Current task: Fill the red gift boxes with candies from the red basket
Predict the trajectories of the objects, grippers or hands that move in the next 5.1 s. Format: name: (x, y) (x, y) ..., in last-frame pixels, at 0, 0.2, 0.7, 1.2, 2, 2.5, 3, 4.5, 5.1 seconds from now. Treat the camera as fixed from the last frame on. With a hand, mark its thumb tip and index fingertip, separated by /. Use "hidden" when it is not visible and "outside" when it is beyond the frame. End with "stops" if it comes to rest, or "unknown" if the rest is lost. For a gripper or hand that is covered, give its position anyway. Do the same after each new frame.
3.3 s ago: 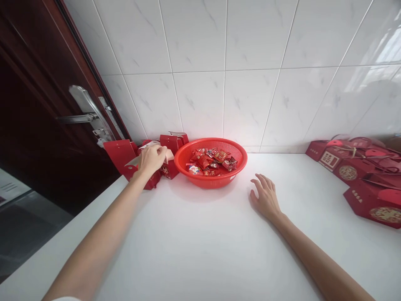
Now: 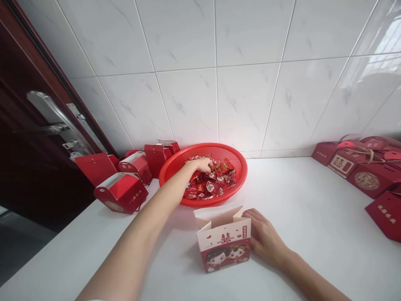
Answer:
left hand: (213, 169)/(212, 167) (215, 174)/(212, 174) (213, 160)/(211, 160) (203, 151)/(202, 151) (210, 168)/(209, 164) (212, 163)/(210, 162) (211, 161)/(210, 159) (211, 156)/(210, 154) (221, 162)/(220, 160)

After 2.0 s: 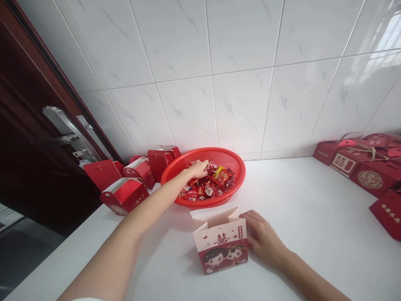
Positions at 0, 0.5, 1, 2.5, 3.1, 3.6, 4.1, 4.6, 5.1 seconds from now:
left hand: (210, 171)/(209, 167) (212, 167)/(211, 165) (211, 164)/(211, 162) (211, 159)/(210, 158) (221, 164)/(221, 163) (215, 155)/(215, 159) (218, 157)/(216, 162) (210, 152)/(211, 155) (205, 148)/(206, 151)

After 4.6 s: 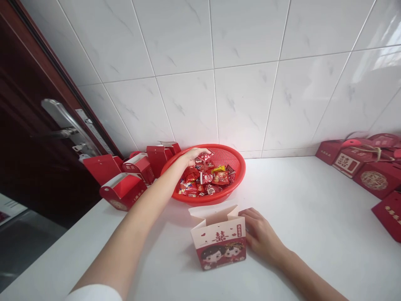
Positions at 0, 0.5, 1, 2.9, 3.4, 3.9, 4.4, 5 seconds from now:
handful of red wrapped candies: (203, 158) (200, 153) (192, 171) (192, 165) (195, 162) (197, 160) (200, 167) (207, 161)
left hand: (210, 149)/(212, 152) (205, 145)/(206, 148) (197, 163)/(195, 166) (197, 157)/(195, 156) (199, 155)/(196, 155) (202, 153)/(200, 154) (207, 164)/(205, 164) (213, 160)/(211, 158)

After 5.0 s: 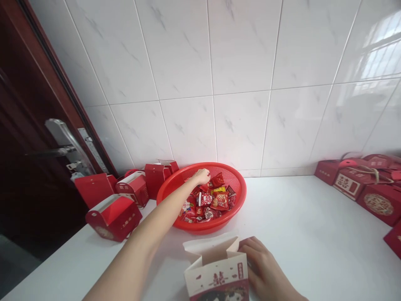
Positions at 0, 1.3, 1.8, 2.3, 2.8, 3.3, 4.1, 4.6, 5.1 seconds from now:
red and cream gift box with cartoon couple: (217, 278) (217, 278) (217, 278) (222, 286) stops
handful of red wrapped candies: (206, 180) (201, 186) (202, 228) (219, 248) (227, 238) (215, 229) (218, 233) (224, 226) (231, 231)
left hand: (212, 179)/(210, 177) (216, 171)/(211, 180) (221, 210)/(218, 198) (238, 219)/(233, 217) (243, 218)/(236, 212) (225, 212)/(220, 203) (243, 221)/(236, 220) (245, 227)/(240, 222) (254, 228)/(247, 223)
right hand: (240, 256)/(238, 267) (243, 258)/(236, 262) (251, 275)/(243, 242) (244, 289)/(236, 275) (242, 286)/(236, 273) (243, 285)/(238, 271) (242, 285)/(235, 263) stops

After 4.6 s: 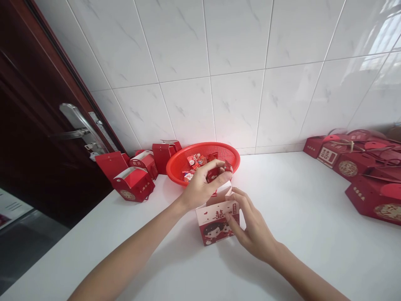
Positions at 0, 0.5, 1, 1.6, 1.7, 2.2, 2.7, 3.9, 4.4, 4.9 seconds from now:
red and cream gift box with cartoon couple: (218, 220) (217, 220) (218, 220) (218, 220) (218, 220) (218, 221) (218, 217) (230, 225) stops
handful of red wrapped candies: (218, 174) (222, 176) (221, 176) (223, 177) (222, 182) hidden hidden hidden hidden hidden
left hand: (232, 172)/(229, 173) (238, 171)/(235, 173) (225, 168)/(224, 181) (227, 170)/(229, 184) (226, 177)/(227, 188) (216, 186)/(220, 188) (206, 207)/(203, 180) (216, 201)/(222, 198) (220, 197)/(221, 203) (221, 196)/(225, 199)
right hand: (230, 212)/(225, 197) (231, 213)/(225, 198) (231, 213)/(225, 198) (231, 213)/(226, 198) (231, 213)/(226, 198) (231, 213)/(226, 199) (234, 207)/(234, 187) (240, 196)/(241, 205) (242, 194)/(242, 203) (243, 196)/(246, 204)

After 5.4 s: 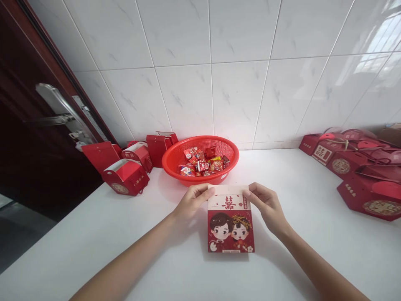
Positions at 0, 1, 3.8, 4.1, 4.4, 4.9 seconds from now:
red and cream gift box with cartoon couple: (230, 220) (227, 220) hidden (330, 186) stops
red hexagonal gift box with open white-lined flaps: (126, 178) (126, 178) (126, 178) (124, 180) (117, 188) (217, 207)
left hand: (218, 188)/(218, 198) (215, 186)/(218, 195) (107, 170)/(108, 165) (111, 176)/(113, 173) (98, 181)/(97, 180) (195, 209)/(197, 221)

